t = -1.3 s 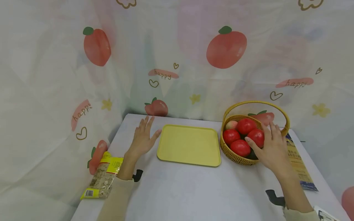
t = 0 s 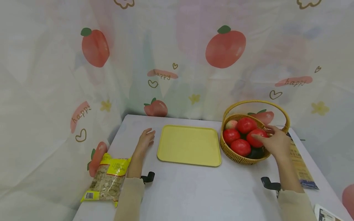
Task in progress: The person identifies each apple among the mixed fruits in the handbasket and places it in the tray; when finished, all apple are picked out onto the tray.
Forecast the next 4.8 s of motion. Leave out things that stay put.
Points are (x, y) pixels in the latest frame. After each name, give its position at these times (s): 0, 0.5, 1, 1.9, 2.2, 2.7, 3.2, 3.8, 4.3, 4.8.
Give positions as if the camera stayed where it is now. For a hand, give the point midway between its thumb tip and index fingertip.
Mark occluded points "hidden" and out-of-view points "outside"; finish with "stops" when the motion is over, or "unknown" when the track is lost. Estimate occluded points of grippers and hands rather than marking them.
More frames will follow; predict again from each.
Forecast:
red apple: (257, 138) (262, 144) (262, 146) (261, 140) (255, 136) (244, 131) (234, 129) (221, 126) (210, 123) (202, 122)
left hand: (160, 129) (163, 133) (164, 139) stops
right hand: (266, 129) (273, 136) (273, 139) (273, 134) (266, 129) (255, 124) (246, 123) (232, 121) (221, 118) (212, 117)

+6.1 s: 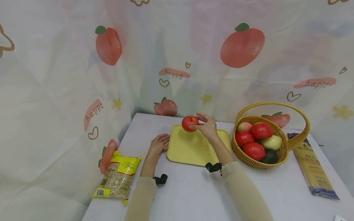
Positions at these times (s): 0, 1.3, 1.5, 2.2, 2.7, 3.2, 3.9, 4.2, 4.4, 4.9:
red apple: (190, 124) (180, 129) stops
right hand: (199, 120) (189, 125) (191, 123) (207, 112) (226, 108) (245, 110) (267, 113) (271, 115) (271, 117) (268, 126)

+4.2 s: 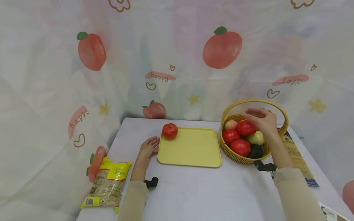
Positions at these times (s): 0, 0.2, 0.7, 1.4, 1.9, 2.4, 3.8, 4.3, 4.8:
red apple: (246, 128) (246, 128) (246, 128) (246, 126) (245, 125) (245, 124) (210, 126) (201, 127) (195, 128)
right hand: (253, 112) (253, 114) (252, 123) (254, 121) (257, 118) (260, 117) (224, 120) (214, 121) (207, 122)

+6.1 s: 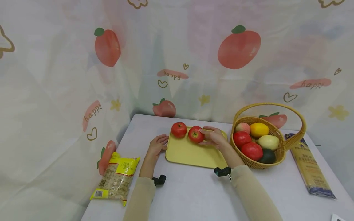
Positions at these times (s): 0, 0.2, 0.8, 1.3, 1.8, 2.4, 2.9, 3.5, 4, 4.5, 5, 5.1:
right hand: (207, 128) (208, 128) (211, 126) (211, 126) (213, 126) (225, 120) (243, 116) (254, 124) (260, 131) (257, 139) (258, 142) (259, 142)

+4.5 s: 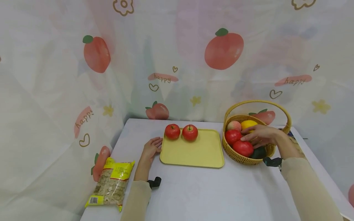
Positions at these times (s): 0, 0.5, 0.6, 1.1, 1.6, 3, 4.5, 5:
large red apple: (243, 148) (244, 148) (245, 148) (245, 147) (243, 145) (224, 135) (192, 134) (186, 135)
right hand: (247, 136) (249, 138) (249, 138) (250, 138) (251, 135) (232, 127) (201, 128) (194, 129)

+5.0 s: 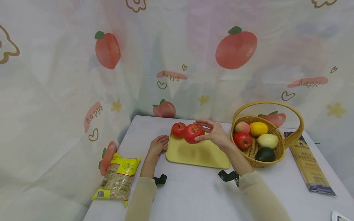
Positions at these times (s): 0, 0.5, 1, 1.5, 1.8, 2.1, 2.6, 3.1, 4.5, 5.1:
large red apple: (194, 134) (188, 137) (182, 141) (179, 145) stops
right hand: (202, 129) (196, 132) (190, 136) (187, 139) (187, 139) (189, 138) (200, 130) (219, 119) (253, 124) (249, 132)

